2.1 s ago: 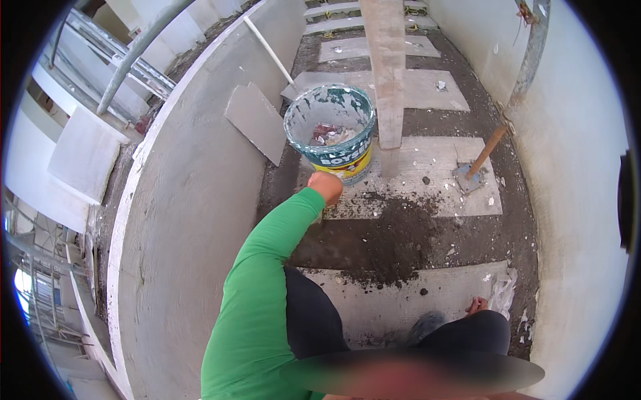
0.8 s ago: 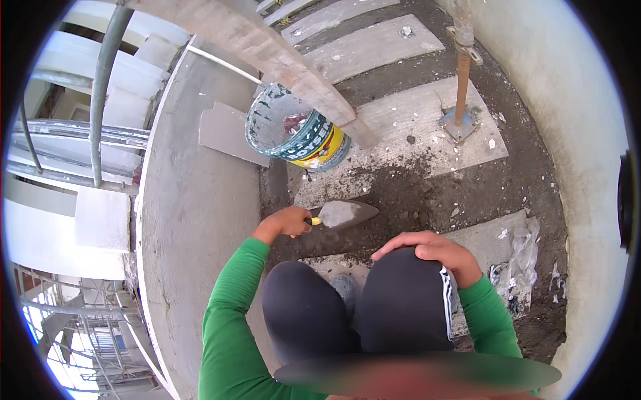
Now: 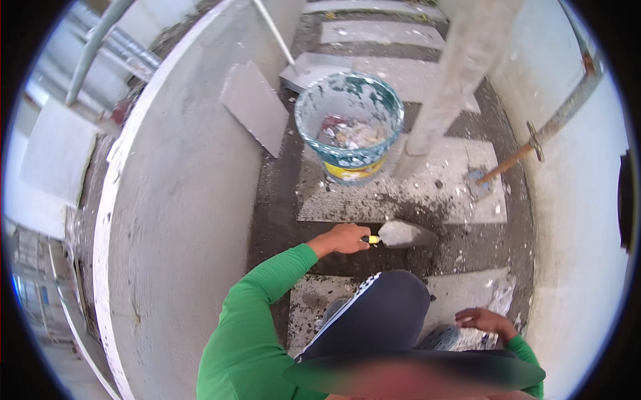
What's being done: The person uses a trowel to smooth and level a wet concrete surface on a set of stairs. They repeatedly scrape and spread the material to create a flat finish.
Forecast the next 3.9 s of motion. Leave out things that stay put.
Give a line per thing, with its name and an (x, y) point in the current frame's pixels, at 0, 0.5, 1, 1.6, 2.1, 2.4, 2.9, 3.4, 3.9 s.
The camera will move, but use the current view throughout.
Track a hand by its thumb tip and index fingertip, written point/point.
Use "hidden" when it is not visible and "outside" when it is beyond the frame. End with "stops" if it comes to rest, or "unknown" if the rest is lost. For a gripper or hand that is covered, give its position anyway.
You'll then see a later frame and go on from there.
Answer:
steel trowel with yellow and black handle: (397, 235) (357, 243) (376, 242) (440, 227) (387, 282) (386, 307) (469, 280) (420, 267) (421, 250)
left hand: (366, 247)/(363, 239) (327, 253)/(322, 248) (362, 251)/(355, 245) (443, 265)/(436, 256) (385, 325)/(391, 314) (387, 335)/(400, 325) (390, 326)/(402, 315) (395, 317)/(409, 304) (397, 319)/(405, 307)
right hand: (457, 328)/(457, 316) (457, 328)/(457, 318) (446, 329)/(446, 319) (450, 247)/(421, 260) (402, 303)/(404, 308) (401, 311)/(404, 314) (464, 299)/(460, 304) (431, 280)/(431, 289) (431, 266)/(433, 273)

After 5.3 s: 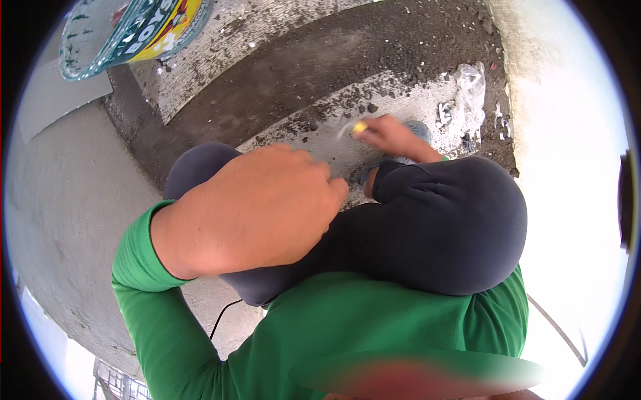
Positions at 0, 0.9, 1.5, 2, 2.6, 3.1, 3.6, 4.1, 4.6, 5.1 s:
steel trowel with yellow and black handle: (343, 133) (275, 115) (323, 58) (220, 104) (242, 103) (241, 99) (229, 103) (216, 105) (223, 99) (237, 90)
left hand: (307, 224)/(309, 198) (300, 216)/(299, 194) (257, 175)/(250, 177) (243, 125)/(249, 126) (234, 128)/(226, 126) (232, 120)/(223, 117) (212, 132)/(207, 128) (216, 123)/(206, 123) (219, 118)/(208, 116) (230, 109)/(221, 105)
right hand: (364, 130)/(366, 126) (298, 110)/(310, 109) (357, 86)/(354, 82) (321, 126)/(305, 123) (416, 288)/(397, 255) (416, 267)/(385, 231) (417, 245)/(379, 219) (424, 275)/(392, 239) (421, 281)/(391, 246) (425, 282)/(398, 248)

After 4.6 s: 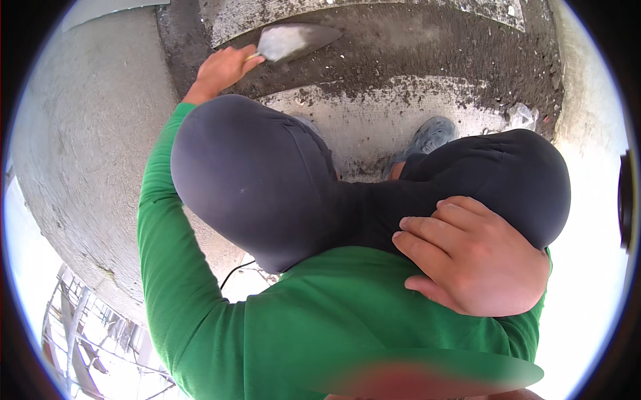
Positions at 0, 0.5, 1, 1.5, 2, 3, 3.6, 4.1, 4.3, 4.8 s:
steel trowel with yellow and black handle: (280, 43) (298, 38) (295, 44) (279, 42) (262, 56) (241, 73) (268, 76) (315, 65) (317, 50) (382, 54)
left hand: (269, 59)/(259, 54) (285, 54)/(276, 47) (282, 59)/(272, 53) (272, 58)/(260, 56) (258, 78)/(250, 81) (267, 92)/(257, 99) (284, 104)/(273, 108) (309, 94)/(299, 92) (316, 82)/(316, 76) (317, 148)/(342, 90)
right hand: (421, 288)/(407, 241) (424, 290)/(413, 246) (431, 287)/(418, 240) (430, 289)/(417, 242) (434, 282)/(418, 231) (436, 276)/(422, 223) (424, 276)/(412, 222) (506, 248)/(501, 195) (464, 56)/(448, 65) (388, 76)/(386, 84)

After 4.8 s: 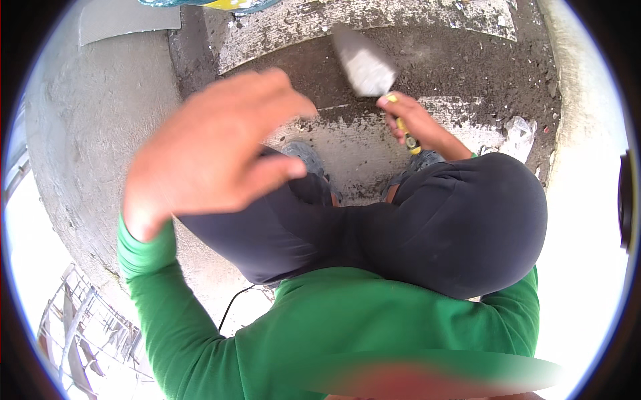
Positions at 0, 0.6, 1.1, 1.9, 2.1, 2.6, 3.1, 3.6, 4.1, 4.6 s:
steel trowel with yellow and black handle: (374, 79) (333, 102) (336, 97) (374, 98) (327, 107) (327, 90) (344, 90) (366, 86) (385, 87) (400, 88)
left hand: (296, 169)/(317, 117) (303, 155)/(312, 130) (300, 125)/(307, 101) (282, 114)/(294, 91) (295, 122)/(295, 106) (297, 130)/(297, 108) (293, 135)/(298, 109) (286, 133)/(292, 108) (289, 133)/(297, 107) (287, 139)/(294, 111)
right hand: (379, 100)/(379, 109) (353, 114)/(350, 125) (355, 106)/(352, 116) (387, 113)/(379, 120) (338, 112)/(335, 121) (340, 103)/(338, 114) (361, 102)/(357, 112) (388, 105)/(380, 108) (411, 103)/(402, 108) (427, 104)/(417, 111)

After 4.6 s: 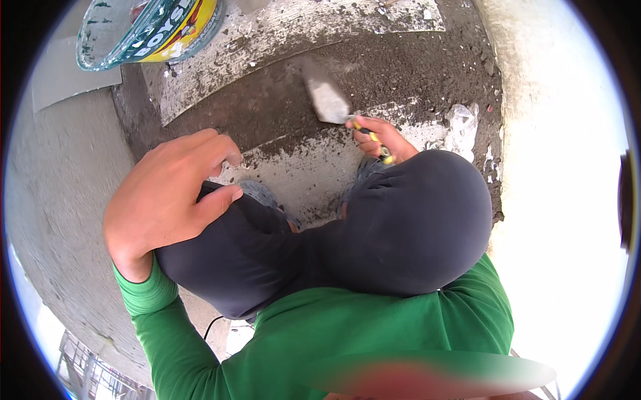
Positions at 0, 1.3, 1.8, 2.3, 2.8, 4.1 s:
steel trowel with yellow and black handle: (334, 107) (431, 73) (274, 162) (349, 111) (289, 132) (363, 105)
left hand: (225, 193)/(226, 165) (218, 196)/(225, 157) (224, 193)/(234, 152) (221, 189)/(233, 147) (217, 188)/(226, 146) (214, 191)/(225, 146)
right hand: (363, 117)/(354, 125) (442, 94)/(430, 96) (300, 157)/(298, 169) (374, 128)/(359, 136) (310, 129)/(309, 140) (385, 115)/(391, 120)

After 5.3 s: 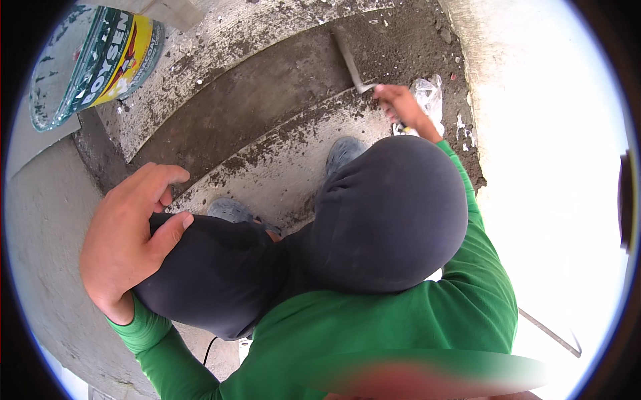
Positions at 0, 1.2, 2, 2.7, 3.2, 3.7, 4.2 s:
steel trowel with yellow and black handle: (357, 78) (426, 59) (329, 90) (334, 79) (320, 81) (334, 73) (376, 61)
left hand: (180, 222)/(179, 180) (175, 235)/(173, 190) (177, 225)/(176, 180) (180, 224)/(182, 182) (180, 228)/(180, 184) stops
right hand: (379, 87)/(380, 100) (433, 66)/(428, 77) (350, 104)/(358, 107) (355, 91)/(365, 98) (338, 95)/(349, 100) (351, 85)/(361, 95) (389, 74)/(394, 86)

